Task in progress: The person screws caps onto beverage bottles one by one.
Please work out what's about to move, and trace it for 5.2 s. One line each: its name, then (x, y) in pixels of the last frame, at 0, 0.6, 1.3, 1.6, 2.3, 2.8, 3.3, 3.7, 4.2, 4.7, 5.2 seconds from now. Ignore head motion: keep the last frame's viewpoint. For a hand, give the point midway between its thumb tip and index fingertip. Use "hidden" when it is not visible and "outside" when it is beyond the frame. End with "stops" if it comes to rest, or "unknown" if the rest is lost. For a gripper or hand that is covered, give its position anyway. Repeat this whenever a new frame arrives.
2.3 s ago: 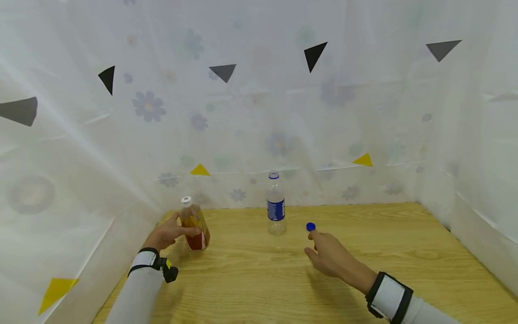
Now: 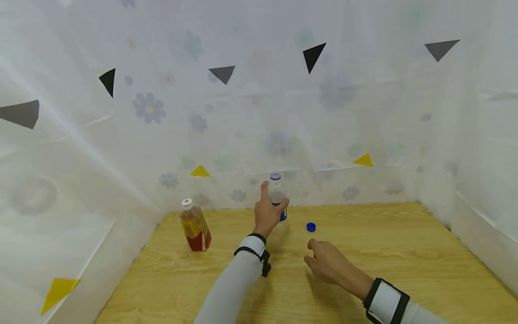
clear bottle with blue label: (278, 203) (278, 208) (276, 233) stops
blue bottle cap: (311, 227) (311, 227) (311, 227) (311, 227) (311, 227) (311, 227) (310, 224) (316, 217) (312, 208) (312, 234) (312, 241)
left hand: (280, 190) (284, 196) (286, 231) (287, 234) stops
right hand: (309, 255) (309, 255) (312, 255) (311, 254) (310, 200) (310, 222) (314, 227) (319, 219) (313, 208) (312, 235) (313, 244)

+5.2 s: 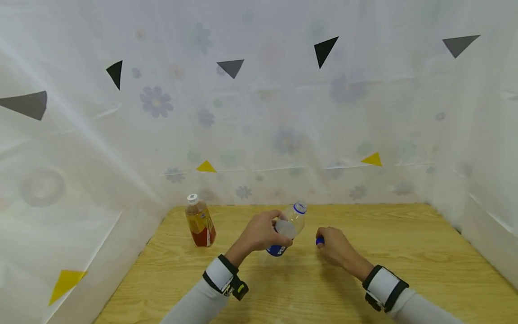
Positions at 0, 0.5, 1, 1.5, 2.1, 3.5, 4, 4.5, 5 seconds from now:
blue bottle cap: (320, 240) (313, 213) (303, 205) stops
right hand: (319, 244) (313, 214) (304, 205) (303, 206) (302, 208) (306, 207) (306, 207) (305, 206) (303, 209)

